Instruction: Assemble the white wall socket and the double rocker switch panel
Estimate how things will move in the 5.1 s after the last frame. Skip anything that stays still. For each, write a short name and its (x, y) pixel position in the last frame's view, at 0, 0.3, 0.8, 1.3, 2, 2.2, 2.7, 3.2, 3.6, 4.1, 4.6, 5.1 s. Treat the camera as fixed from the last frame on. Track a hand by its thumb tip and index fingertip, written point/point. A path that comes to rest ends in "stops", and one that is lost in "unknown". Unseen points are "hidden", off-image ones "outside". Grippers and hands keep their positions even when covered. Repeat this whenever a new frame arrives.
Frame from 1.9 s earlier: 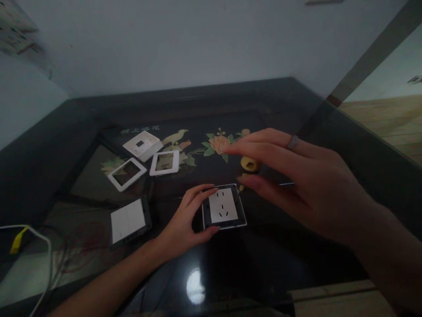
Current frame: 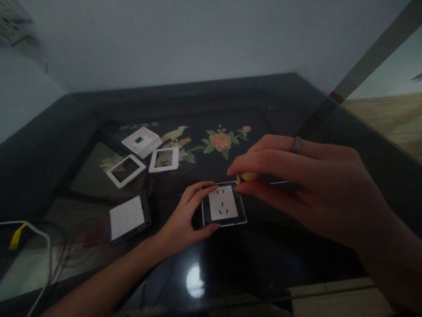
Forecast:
yellow and black screwdriver: (245, 178) (258, 175) (249, 178) (248, 175) (255, 139) (218, 153) (208, 169) (202, 173) stops
left hand: (215, 222)/(216, 188) (215, 224)/(216, 188) (215, 223)/(217, 189) (215, 223)/(217, 188) (214, 224)/(217, 189) (214, 225)/(217, 190) (214, 225)/(217, 188) (214, 225)/(218, 192) (214, 222)/(219, 194) (153, 173)/(155, 171) (154, 177)/(155, 175) (156, 174)/(157, 174)
right hand: (240, 180)/(227, 173) (231, 179)/(244, 166) (240, 181)/(224, 167) (249, 174)/(215, 158) (261, 126)/(263, 119) (233, 144)/(229, 140) (222, 162)/(217, 159) (219, 171)/(214, 169) (228, 164)/(221, 166) (246, 197)/(234, 187) (243, 202)/(232, 192) (241, 204)/(232, 193)

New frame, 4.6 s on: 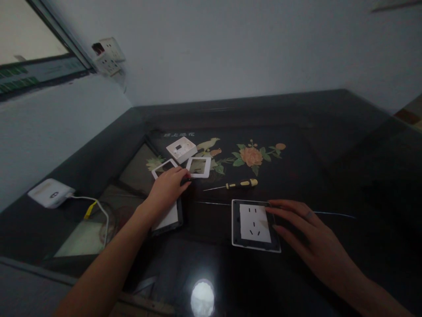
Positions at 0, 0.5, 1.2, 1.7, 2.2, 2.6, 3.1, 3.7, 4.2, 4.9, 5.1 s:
small metal screw: hidden hidden (197, 181) (202, 180) (237, 211) (241, 216) stops
left hand: (188, 181)/(189, 179) (190, 179)/(191, 179) (194, 180)/(195, 180) (200, 180)/(201, 178) (233, 208)/(237, 208) (239, 216)/(242, 216) (241, 218)/(243, 219) (243, 220)/(242, 221) (243, 220)/(236, 220) stops
right hand: (277, 225)/(264, 211) (275, 226)/(264, 212) (273, 225)/(263, 213) (268, 229)/(260, 208) (252, 245)/(248, 208) stops

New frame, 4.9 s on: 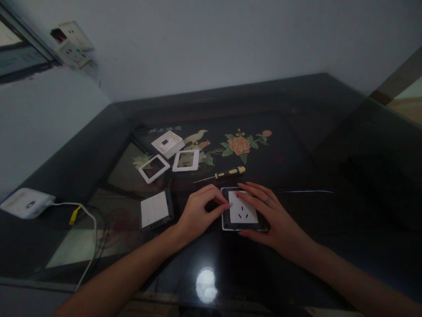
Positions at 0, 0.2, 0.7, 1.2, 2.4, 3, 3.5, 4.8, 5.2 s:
yellow and black screwdriver: (222, 174) (222, 174) (222, 174) (225, 174) (210, 166) (213, 165) (222, 173) (226, 178) (222, 176)
left hand: (230, 203)/(226, 208) (230, 205)/(227, 208) (230, 205)/(228, 203) (220, 179)/(226, 169) (218, 169)/(210, 139) (220, 172)/(215, 143) (222, 183)/(231, 155) (230, 187)/(250, 167) (230, 183)/(241, 158)

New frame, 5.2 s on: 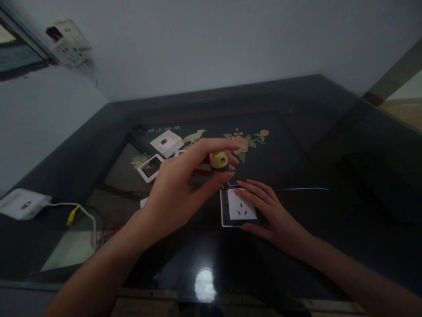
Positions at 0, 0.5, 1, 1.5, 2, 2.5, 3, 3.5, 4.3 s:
yellow and black screwdriver: (222, 171) (223, 173) (225, 177) (223, 177) (226, 176) (228, 184) (222, 175) (222, 179) (220, 171)
left hand: (230, 178)/(240, 152) (232, 174)/(238, 158) (237, 185)/(245, 173) (237, 181)/(241, 167) (225, 182)/(248, 165) (231, 194)/(255, 173) (228, 186)/(245, 161) (234, 184)/(245, 167) (220, 174)/(246, 152)

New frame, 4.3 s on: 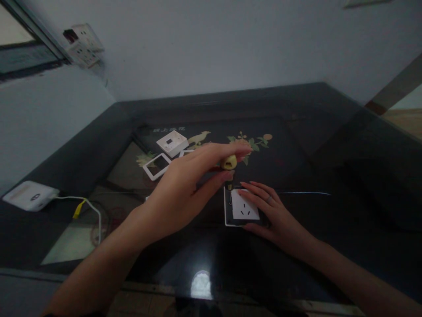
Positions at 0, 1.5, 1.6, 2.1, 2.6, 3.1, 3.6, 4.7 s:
yellow and black screwdriver: (229, 170) (233, 173) (237, 174) (234, 180) (230, 170) (236, 176) (235, 176) (231, 171)
left hand: (229, 173)/(254, 154) (236, 178)/(261, 165) (235, 176)/(263, 165) (237, 180)/(261, 168) (231, 169)/(253, 161) (240, 180)/(257, 170) (246, 185)/(255, 165) (238, 171)/(252, 156)

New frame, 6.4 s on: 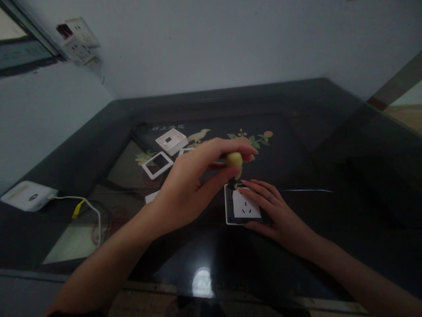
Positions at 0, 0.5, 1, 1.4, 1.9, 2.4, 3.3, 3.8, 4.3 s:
yellow and black screwdriver: (233, 168) (234, 169) (235, 171) (205, 143) (226, 164) (236, 171) stops
left hand: (240, 168)/(256, 152) (240, 171)/(256, 155) (234, 167)/(258, 159) (195, 130)/(190, 114) (219, 168)/(227, 161) (223, 180)/(231, 171) (177, 155)/(184, 149) (158, 159)/(164, 156) (171, 162)/(176, 148)
right hand: (247, 220)/(238, 191) (246, 220)/(238, 190) (245, 220)/(238, 190) (246, 220)/(239, 190) (245, 221)/(238, 191) (248, 223)/(243, 188) (264, 225)/(254, 178) (235, 184)/(225, 162) (194, 161)/(191, 152)

